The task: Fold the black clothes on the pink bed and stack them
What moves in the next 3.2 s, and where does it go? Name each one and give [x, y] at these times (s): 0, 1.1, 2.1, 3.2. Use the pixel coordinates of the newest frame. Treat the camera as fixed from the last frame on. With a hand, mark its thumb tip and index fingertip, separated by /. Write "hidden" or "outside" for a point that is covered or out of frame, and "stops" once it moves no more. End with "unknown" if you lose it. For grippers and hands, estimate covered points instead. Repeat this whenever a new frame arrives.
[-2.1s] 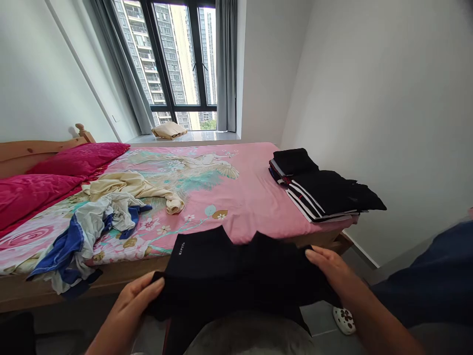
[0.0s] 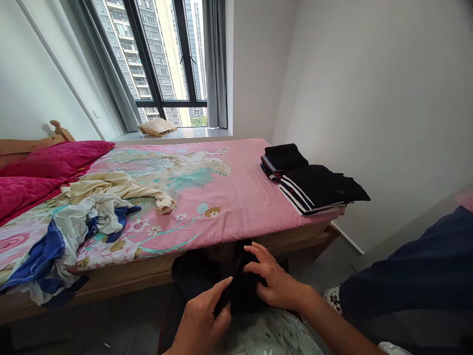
black drawstring shorts: [233, 281] [234, 283] [293, 210] [254, 266]
left hand: [224, 304]/[234, 281] [249, 318]/[261, 292] [212, 246]/[224, 249] [238, 255]/[236, 247]
right hand: [265, 285]/[245, 275] [250, 265]/[249, 275] [314, 149]/[292, 124] [255, 252]/[232, 212]

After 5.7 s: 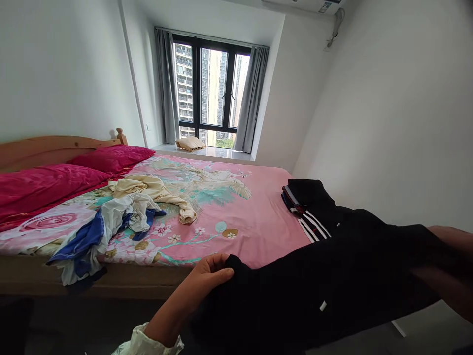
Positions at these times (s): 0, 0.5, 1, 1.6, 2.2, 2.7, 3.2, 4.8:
black drawstring shorts: [318, 291] [326, 286] [293, 290] [242, 244] [252, 249] [252, 246] [250, 248] [243, 214]
left hand: [235, 268]/[236, 268] [231, 267]/[233, 275] [201, 250]/[200, 259] [218, 199]/[216, 196] [214, 236]/[209, 238] [221, 225]/[221, 226] [219, 229]/[218, 229] unknown

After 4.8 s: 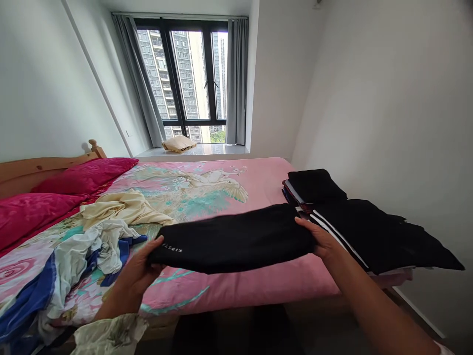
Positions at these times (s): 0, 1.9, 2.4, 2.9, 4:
black drawstring shorts: [233, 240] [216, 267] [224, 264] [226, 264] [222, 263]
right hand: [292, 222]/[287, 222] [226, 254]/[229, 248] [259, 287]/[261, 284] [259, 284]/[259, 285] [243, 286]/[247, 284]

